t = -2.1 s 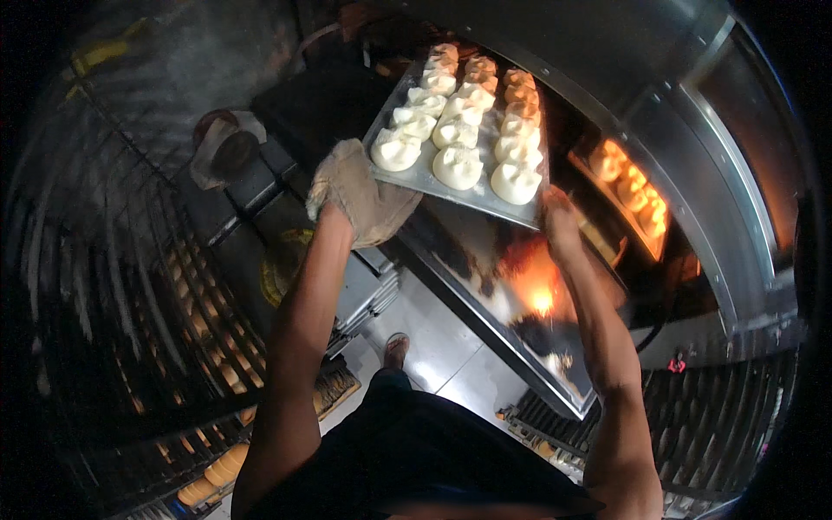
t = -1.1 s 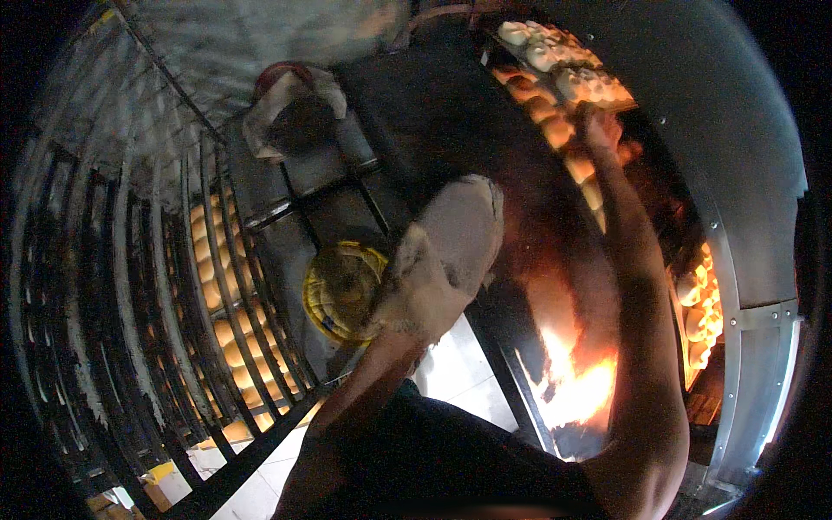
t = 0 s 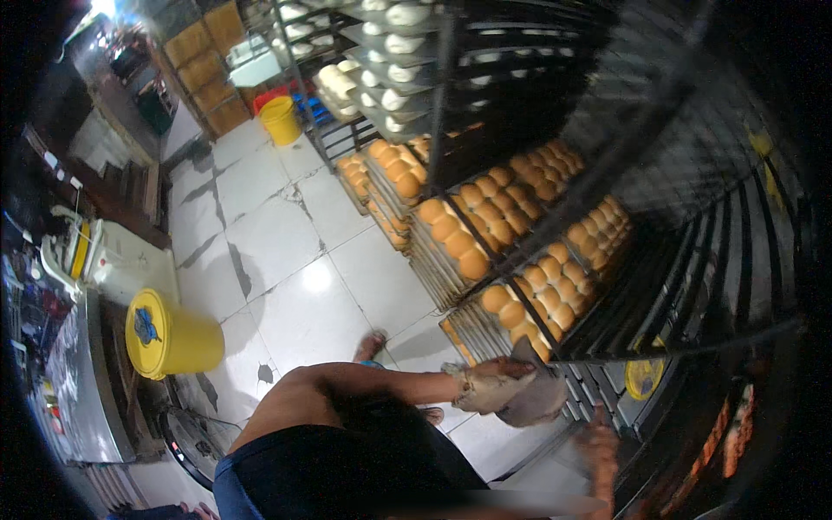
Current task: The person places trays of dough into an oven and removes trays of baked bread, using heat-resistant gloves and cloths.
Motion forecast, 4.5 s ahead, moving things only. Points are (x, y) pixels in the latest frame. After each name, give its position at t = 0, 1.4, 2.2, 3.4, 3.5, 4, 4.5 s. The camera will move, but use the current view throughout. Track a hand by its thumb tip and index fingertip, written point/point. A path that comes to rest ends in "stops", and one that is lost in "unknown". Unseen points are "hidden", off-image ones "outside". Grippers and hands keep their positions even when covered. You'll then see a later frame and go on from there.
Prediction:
tray of round dough balls: (341, 86) (306, 39) (237, 56) (481, 331) (504, 347) (675, 434) (705, 436)
left hand: (528, 365)/(529, 375) (270, 78)/(281, 81) (208, 116)/(214, 120) (399, 305)/(429, 295) (414, 314)/(443, 305) (636, 385)/(647, 376) (698, 410)/(700, 408)
right hand: (578, 431)/(596, 411) (332, 110)/(339, 111) (236, 147)/(228, 154) (352, 462)/(348, 445) (371, 474)/(366, 458) (600, 505)/(596, 495) (659, 480)/(656, 473)

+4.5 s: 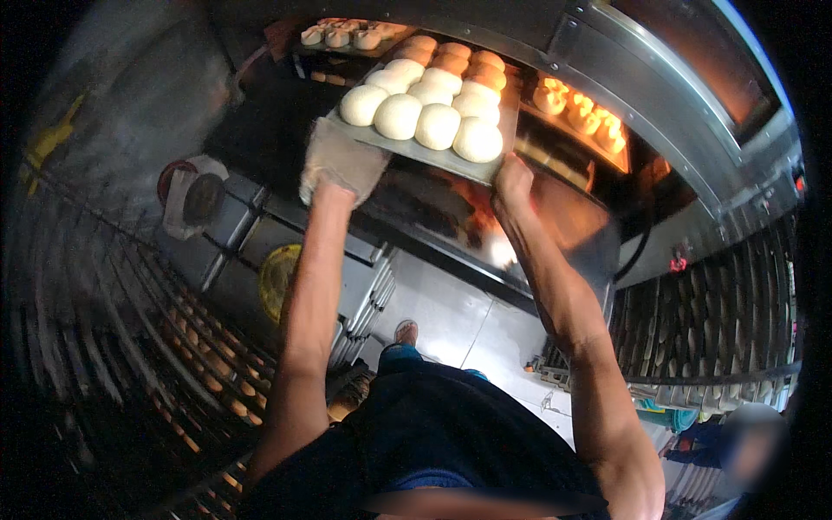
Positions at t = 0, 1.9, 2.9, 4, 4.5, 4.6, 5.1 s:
tray of round dough balls: (433, 99) (506, 137) hidden hidden hidden hidden hidden
yellow round pot holder: (282, 279) (282, 279) (350, 418) (762, 229) (676, 270) (664, 265) (643, 269)
left hand: (384, 146)/(379, 133) (418, 401)/(429, 384) (399, 424)/(377, 402) (526, 285)/(518, 273) (517, 97)/(522, 104) (519, 98)/(525, 106) (514, 134)/(505, 129)

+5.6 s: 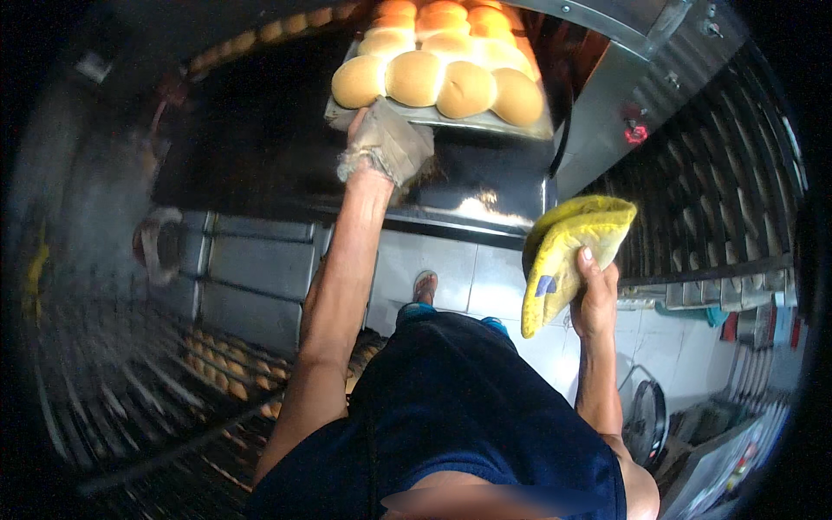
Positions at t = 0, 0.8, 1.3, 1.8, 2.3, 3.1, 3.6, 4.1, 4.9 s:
yellow round pot holder: (572, 257) (614, 408) (566, 490) outside outside (382, 512) (406, 513) outside (518, 462)
tray of baked buns: (442, 65) (505, 317) (473, 464) outside outside (363, 504) (350, 513) hidden hidden
left hand: (413, 120)/(410, 112) (468, 458)/(467, 446) outside/(498, 519) outside outside outside/(391, 517) outside/(356, 511) outside (427, 501)/(407, 489)
right hand: (586, 256)/(573, 243) (612, 354)/(590, 336) (555, 462)/(543, 452) outside outside (376, 500)/(378, 499) (405, 500)/(406, 493) (484, 514)/(484, 507) (536, 422)/(536, 407)

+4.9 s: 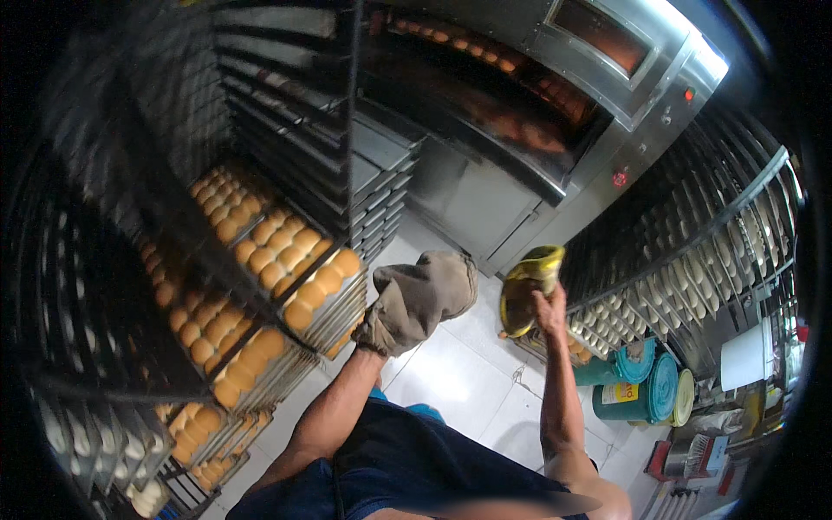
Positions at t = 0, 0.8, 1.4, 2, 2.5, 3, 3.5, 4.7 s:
yellow round pot holder: (529, 289) (540, 154) (536, 123) (523, 89) (546, 128) (536, 137) (555, 161) (645, 349)
tray of baked buns: (484, 55) (484, 55) (492, 72) (497, 56) (520, 93) (507, 91) (530, 93) (605, 269)
tray of baked buns: (419, 30) (419, 30) (419, 30) (419, 30) (412, 37) (405, 45) (421, 47) (493, 317)
left hand: (433, 310)/(425, 277) (471, 50)/(470, 55) (477, 58)/(481, 60) (467, 79)/(464, 81) (422, 55)/(422, 52) (400, 54)/(409, 53) (392, 75)/(406, 72) (474, 350)/(494, 333)
right hand: (534, 292)/(536, 275) (535, 161)/(538, 141) (541, 116)/(537, 122) (537, 82)/(529, 78) (559, 114)/(553, 114) (547, 129)/(539, 128) (567, 151)/(562, 151) (670, 332)/(660, 305)

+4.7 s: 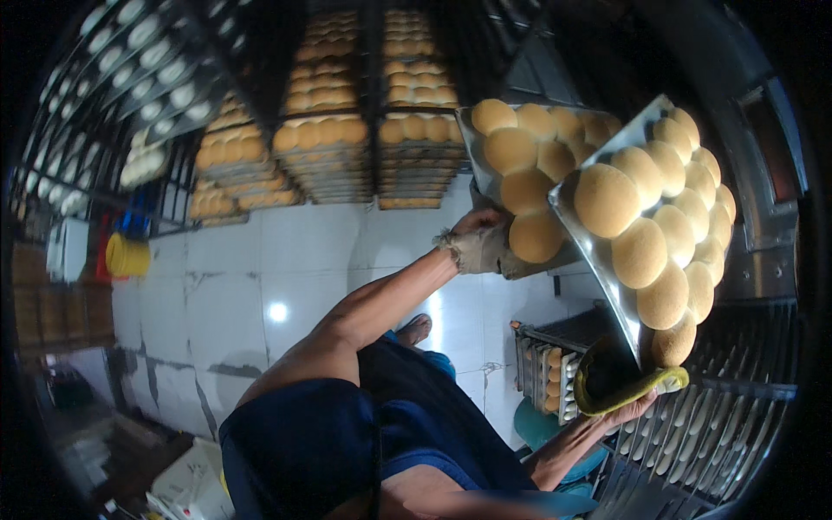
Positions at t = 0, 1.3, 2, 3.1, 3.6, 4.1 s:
yellow round pot holder: (624, 383) (197, 347) (205, 260) (196, 265) (214, 220) (222, 213)
tray of baked buns: (657, 227) (135, 288) (166, 240) (171, 215) (171, 215) hidden
tray of baked buns: (539, 175) (88, 317) (118, 292) (153, 283) (174, 246) (184, 217)
left hand: (498, 212)/(525, 215) (116, 357)/(115, 355) (140, 316)/(135, 315) (163, 330)/(167, 323) (189, 276)/(190, 272) (205, 239)/(209, 237)
right hand: (659, 385)/(668, 355) (192, 332)/(200, 318) (203, 252)/(204, 244) (194, 255)/(195, 254) (210, 215)/(211, 211) (220, 207)/(220, 207)

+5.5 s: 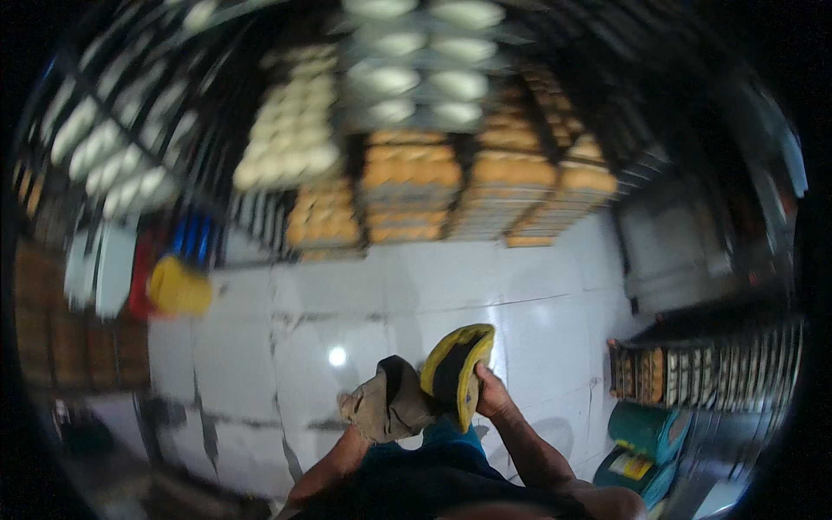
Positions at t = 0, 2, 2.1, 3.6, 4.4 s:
yellow round pot holder: (458, 373) (779, 235) (780, 234) (693, 143) (693, 143)
left hand: (398, 404)/(390, 378) (685, 224)/(687, 218) (685, 223)/(687, 217) (657, 222)/(647, 207) (636, 238)/(622, 232)
right hand: (480, 360)/(460, 358) (776, 250)/(781, 249) (779, 249)/(783, 249) (659, 226)/(658, 215) (617, 291)/(611, 284)

